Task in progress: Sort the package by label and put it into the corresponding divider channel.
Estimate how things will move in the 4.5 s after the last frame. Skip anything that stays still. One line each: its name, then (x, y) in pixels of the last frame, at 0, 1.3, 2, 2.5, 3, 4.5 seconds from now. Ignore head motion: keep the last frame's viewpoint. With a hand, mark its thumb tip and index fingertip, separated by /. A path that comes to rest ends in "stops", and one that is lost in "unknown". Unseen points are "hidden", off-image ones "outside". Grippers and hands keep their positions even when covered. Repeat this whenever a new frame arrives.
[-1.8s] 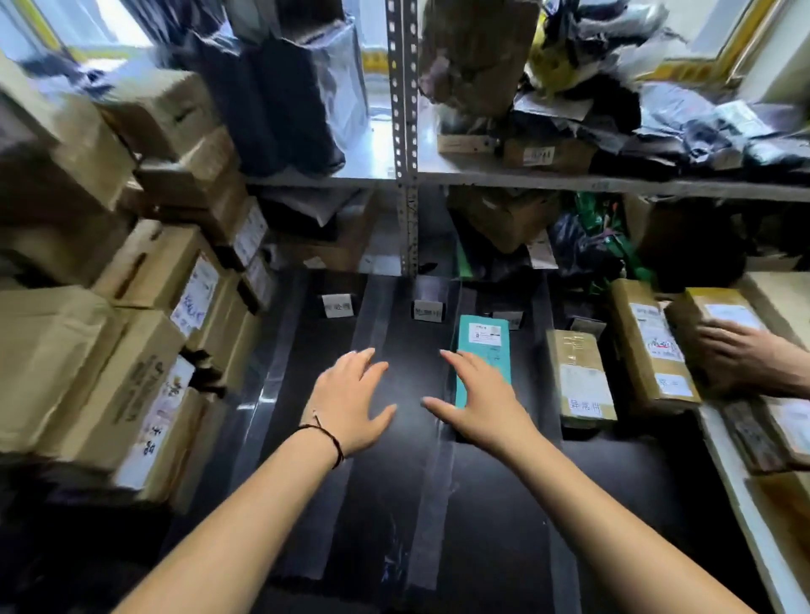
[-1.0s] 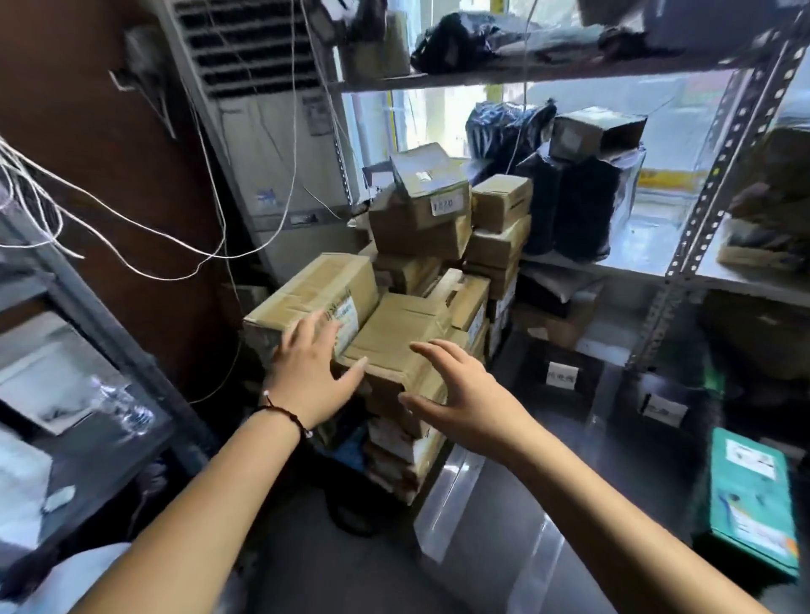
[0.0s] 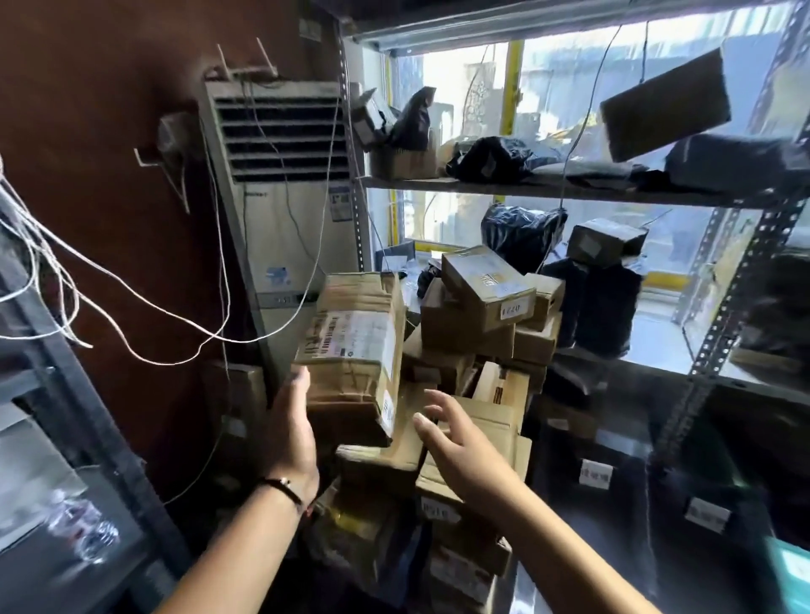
taped brown box with small white sticker, labeled 异常件: (352, 354) (802, 550) outside outside outside outside
left hand: (301, 363)/(317, 365) (758, 600)/(757, 585) outside outside outside outside/(709, 517)
right hand: (413, 414)/(418, 387) outside outside outside outside (798, 597)/(753, 512)

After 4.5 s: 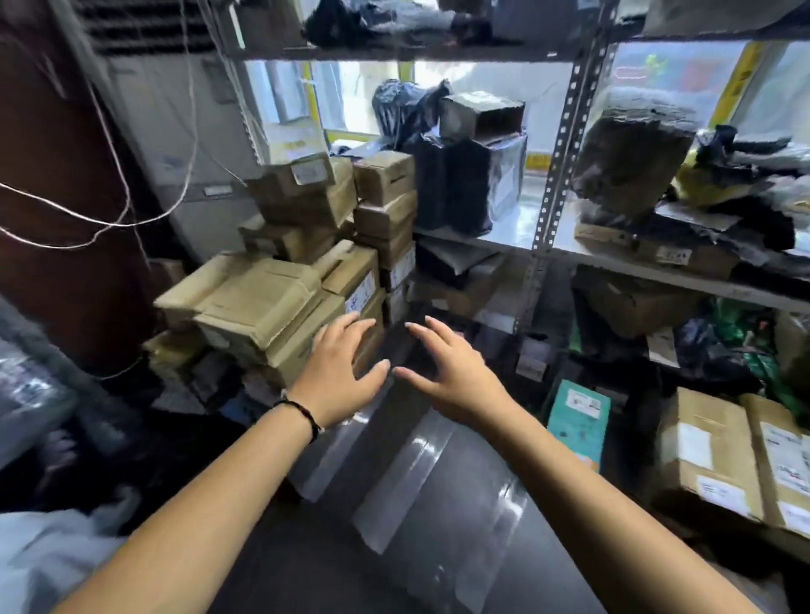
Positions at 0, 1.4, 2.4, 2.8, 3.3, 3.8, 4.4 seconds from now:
brown box with blue-cornered shipping label, labeled 已完成: (257, 308) (271, 285) (301, 290) (313, 319) (363, 487) (511, 519) (571, 467)
left hand: (388, 362)/(372, 326) (200, 256)/(208, 246) (243, 278)/(277, 257) (237, 301)/(285, 287) (293, 447)/(345, 435) (463, 484)/(484, 482) (541, 431)/(542, 434)
right hand: (395, 369)/(407, 321) (274, 287)/(279, 289) (267, 293)/(298, 284) (273, 335)/(300, 324) (303, 532)/(340, 517) (502, 602)/(535, 596) (591, 498)/(588, 491)

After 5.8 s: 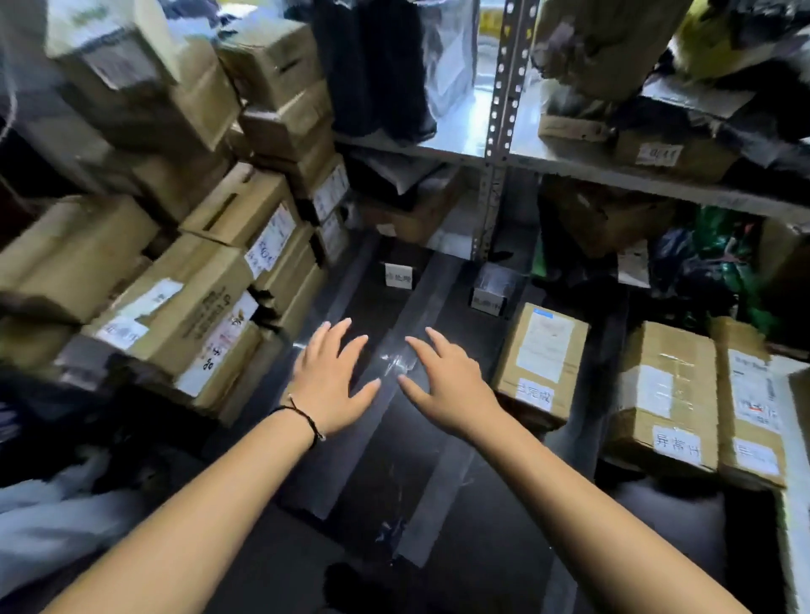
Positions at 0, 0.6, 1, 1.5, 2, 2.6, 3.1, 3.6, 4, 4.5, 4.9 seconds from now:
narrow brown box with torn sticker, labeled 处理中: (171, 308) (171, 308) (169, 303) (195, 302) (159, 391) (246, 461) (359, 440) (419, 362) (435, 331) (429, 324) (424, 326)
left hand: (379, 375)/(362, 330) (94, 381)/(82, 341) (93, 340)/(92, 309) (65, 331)/(102, 317) (30, 442)/(95, 408) (127, 507)/(188, 458) (277, 460)/(295, 448) (349, 347)/(355, 350) (367, 313)/(373, 315) (358, 314)/(364, 312) (334, 319)/(329, 297)
right hand: (399, 374)/(409, 332) (133, 353)/(170, 310) (156, 317)/(202, 319) (170, 320)/(206, 310) (117, 448)/(170, 418) (195, 560)/(256, 518) (352, 507)/(376, 485) (428, 391)/(434, 384) (442, 354)/(454, 352) (435, 339)/(445, 330) (346, 327)/(369, 299)

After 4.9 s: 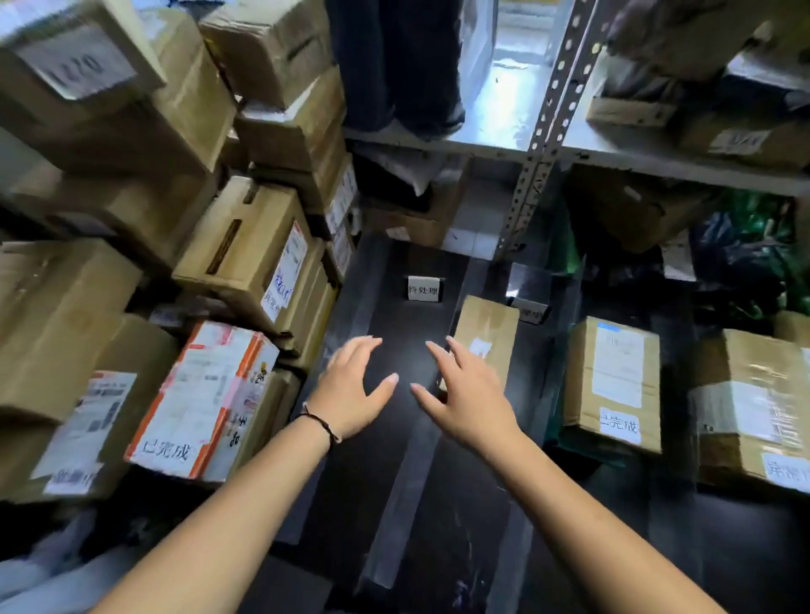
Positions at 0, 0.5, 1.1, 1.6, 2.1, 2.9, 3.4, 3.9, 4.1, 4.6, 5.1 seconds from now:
flat brown box with red-cornered shipping label, labeled 异常件: (57, 323) (57, 323) (57, 328) (104, 317) (85, 315) outside outside outside outside outside outside
left hand: (397, 373)/(378, 341) (145, 490)/(133, 439) outside outside outside outside outside outside outside outside (798, 564)/(777, 547)
right hand: (413, 383)/(430, 341) (157, 513)/(172, 427) outside outside/(72, 355) outside/(28, 327) outside outside outside outside outside outside

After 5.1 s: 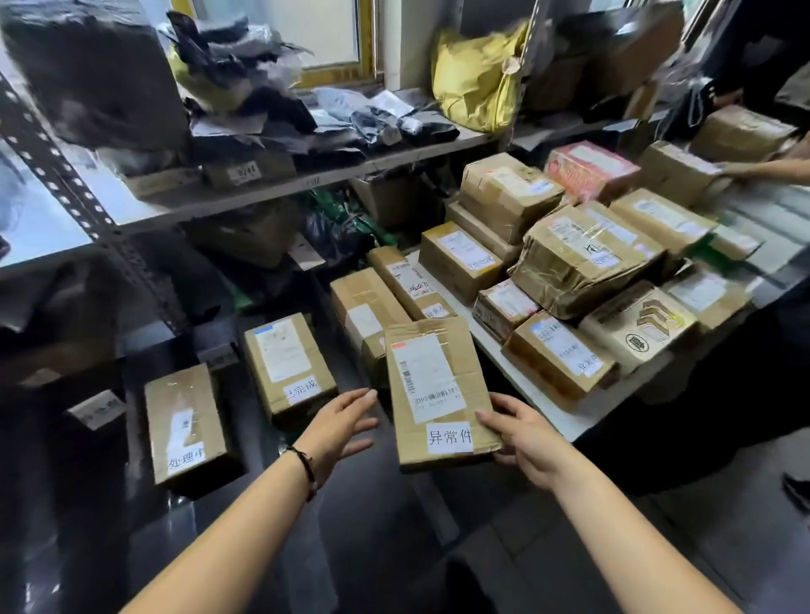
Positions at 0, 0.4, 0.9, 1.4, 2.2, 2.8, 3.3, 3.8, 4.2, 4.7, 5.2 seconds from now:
flat brown box with red-cornered shipping label, labeled 异常件: (438, 391) (461, 417) (433, 428) stops
left hand: (373, 392)/(374, 390) (395, 388)/(398, 394) (376, 426)/(380, 428) (390, 453)/(366, 440) unknown
right hand: (474, 410)/(480, 394) (496, 421)/(491, 407) (468, 436)/(461, 421) (425, 428)/(422, 390) outside outside outside unknown

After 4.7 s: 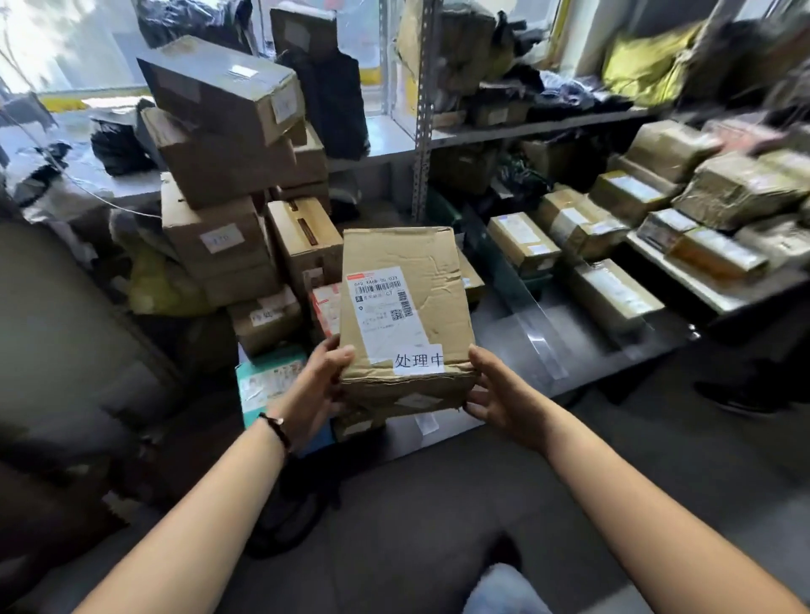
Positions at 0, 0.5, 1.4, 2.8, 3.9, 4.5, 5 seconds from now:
large brown box with yellow tape, labeled 处理中: (405, 317) (532, 269) (517, 293) (496, 315) stops
white and orange box labeled 已完成: (329, 310) (329, 310) (329, 310) (329, 310) (352, 332) (375, 248) (480, 160)
left hand: (355, 355)/(362, 336) (496, 292)/(480, 291) (455, 291)/(457, 294) (450, 293)/(448, 291) (342, 338)/(339, 347) (367, 259)/(340, 258) (474, 187)/(460, 186)
right hand: (463, 354)/(447, 350) (580, 299)/(550, 305) (553, 305)/(549, 316) (496, 279)/(482, 270) (371, 337)/(364, 334) (405, 268)/(396, 255) (518, 204)/(518, 182)

